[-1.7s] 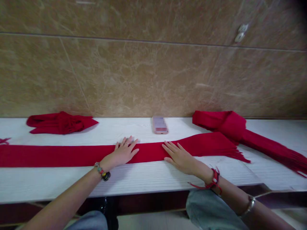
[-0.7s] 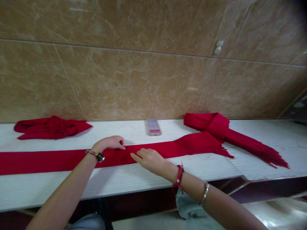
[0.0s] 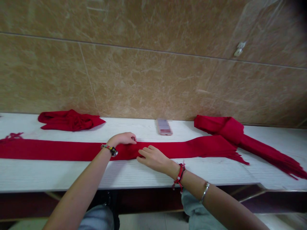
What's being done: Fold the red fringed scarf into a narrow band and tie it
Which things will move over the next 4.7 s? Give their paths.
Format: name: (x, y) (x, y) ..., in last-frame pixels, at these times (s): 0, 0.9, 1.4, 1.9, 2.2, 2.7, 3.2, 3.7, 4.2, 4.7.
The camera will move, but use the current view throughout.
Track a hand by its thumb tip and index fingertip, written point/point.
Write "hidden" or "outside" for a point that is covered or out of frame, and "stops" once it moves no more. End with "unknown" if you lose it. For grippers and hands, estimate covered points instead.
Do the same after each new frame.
long red fringed scarf: (130, 151) (140, 138) (203, 120) (202, 144) (202, 143) (162, 145) (116, 149) (115, 149) (124, 148) (125, 148)
left hand: (135, 144)/(135, 145) (146, 131)/(147, 129) (203, 108)/(209, 104) (217, 134)/(218, 130) (209, 154)/(206, 136) (189, 150)/(200, 139) (145, 147)/(156, 137) (155, 152)/(157, 141) (153, 145)/(158, 140) (155, 146)/(158, 142)
right hand: (141, 160)/(140, 159) (149, 141)/(147, 141) (228, 116)/(220, 112) (238, 145)/(224, 138) (236, 147)/(223, 138) (207, 142)/(201, 137) (174, 138)/(170, 134) (165, 135)/(162, 131) (179, 143)/(171, 136) (190, 139)/(179, 137)

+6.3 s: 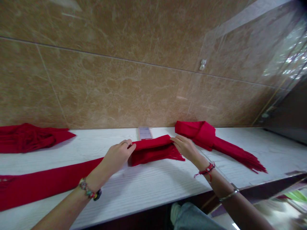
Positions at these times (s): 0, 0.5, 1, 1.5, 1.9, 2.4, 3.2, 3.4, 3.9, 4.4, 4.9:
long red fringed scarf: (98, 167) (99, 168) (95, 168) (93, 170) (85, 173) (112, 166) (116, 161) (116, 158) (120, 160) (119, 162) (123, 160)
left hand: (128, 150)/(134, 149) (130, 154)/(142, 148) (126, 161)/(146, 152) (138, 169)/(148, 154) (137, 170)/(140, 155) (106, 174)/(112, 160) (106, 165)/(114, 158) (104, 163)/(107, 162) (111, 166)/(117, 164) (109, 166)/(109, 168) (108, 167)/(114, 166)

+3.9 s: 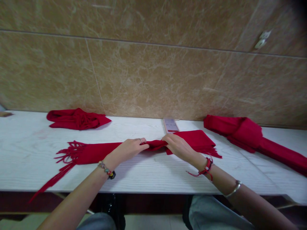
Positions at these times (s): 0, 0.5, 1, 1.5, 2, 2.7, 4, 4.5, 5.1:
long red fringed scarf: (151, 145) (150, 147) (153, 146) (149, 147) (146, 146) (155, 146) (157, 147) stops
left hand: (143, 149)/(148, 148) (141, 149)/(141, 151) (141, 149)/(145, 150) (138, 149)/(140, 152) (126, 148)/(127, 149) (119, 148)/(124, 147) (118, 150)/(119, 151) (104, 151)/(106, 151) (84, 166)/(95, 163)
right hand: (166, 143)/(162, 143) (165, 148)/(165, 150) (167, 145)/(165, 146) (160, 151)/(158, 147) (159, 148)/(154, 149) (138, 147)/(136, 148) (130, 152)/(130, 151) (129, 152)/(131, 153) (133, 158)/(132, 160)

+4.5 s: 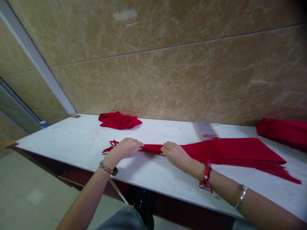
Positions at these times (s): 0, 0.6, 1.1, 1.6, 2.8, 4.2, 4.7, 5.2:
long red fringed scarf: (192, 151) (191, 153) (181, 152) (176, 151) (183, 152) (228, 147) (238, 147) (232, 145)
left hand: (140, 148)/(141, 148) (125, 158)/(133, 157) (150, 159)/(156, 153) (147, 151)/(151, 145) (154, 145)/(149, 146) (227, 136)/(223, 132) (231, 157)/(239, 143) (211, 152)/(228, 149)
right hand: (161, 153)/(163, 154) (166, 159)/(165, 161) (182, 164)/(178, 164) (178, 163)/(177, 163) (164, 154)/(162, 154) (283, 147)/(262, 139) (275, 151)/(252, 139) (270, 154)/(248, 143)

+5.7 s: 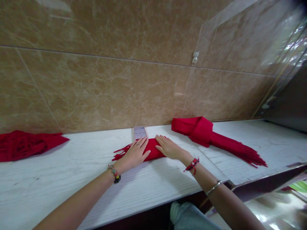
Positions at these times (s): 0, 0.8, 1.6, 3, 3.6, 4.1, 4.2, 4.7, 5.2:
long red fringed scarf: (152, 149) (153, 144) (122, 150) (116, 155) (111, 155) (98, 155) (109, 157) (105, 162) (102, 161)
left hand: (150, 150)/(149, 140) (149, 150)/(155, 140) (110, 158)/(120, 146) (116, 155)/(116, 141) (145, 163)/(143, 151) (127, 160)/(125, 146) (113, 153)/(111, 142) (61, 158)/(58, 158) (57, 144)/(58, 147)
right hand: (156, 146)/(154, 138) (168, 153)/(163, 145) (157, 153)/(153, 144) (157, 149)/(155, 141) (164, 152)/(161, 144) (151, 155)/(152, 146) (155, 155)/(155, 146) (82, 159)/(84, 151) (59, 160)/(59, 147)

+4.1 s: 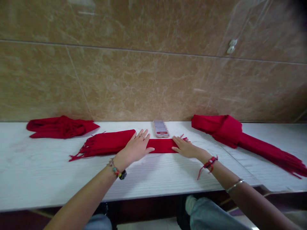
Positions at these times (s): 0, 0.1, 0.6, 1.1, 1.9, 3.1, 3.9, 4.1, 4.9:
long red fringed scarf: (125, 142) (134, 145) (132, 148) (131, 147) (140, 143) (136, 142) stops
left hand: (152, 149)/(149, 136) (139, 141)/(136, 131) (97, 140)/(95, 140) (97, 127)/(96, 130) (130, 136)/(129, 129) (150, 147)/(154, 146) (159, 149)/(158, 144) (155, 147)/(161, 141) (162, 146)/(164, 142)
right hand: (171, 148)/(171, 140) (174, 148)/(174, 141) (116, 142)/(116, 136) (98, 141)/(97, 130) (175, 129)/(176, 128) (171, 134)/(167, 134) (176, 144)/(172, 146) (177, 143)/(174, 146) (177, 140)/(172, 143)

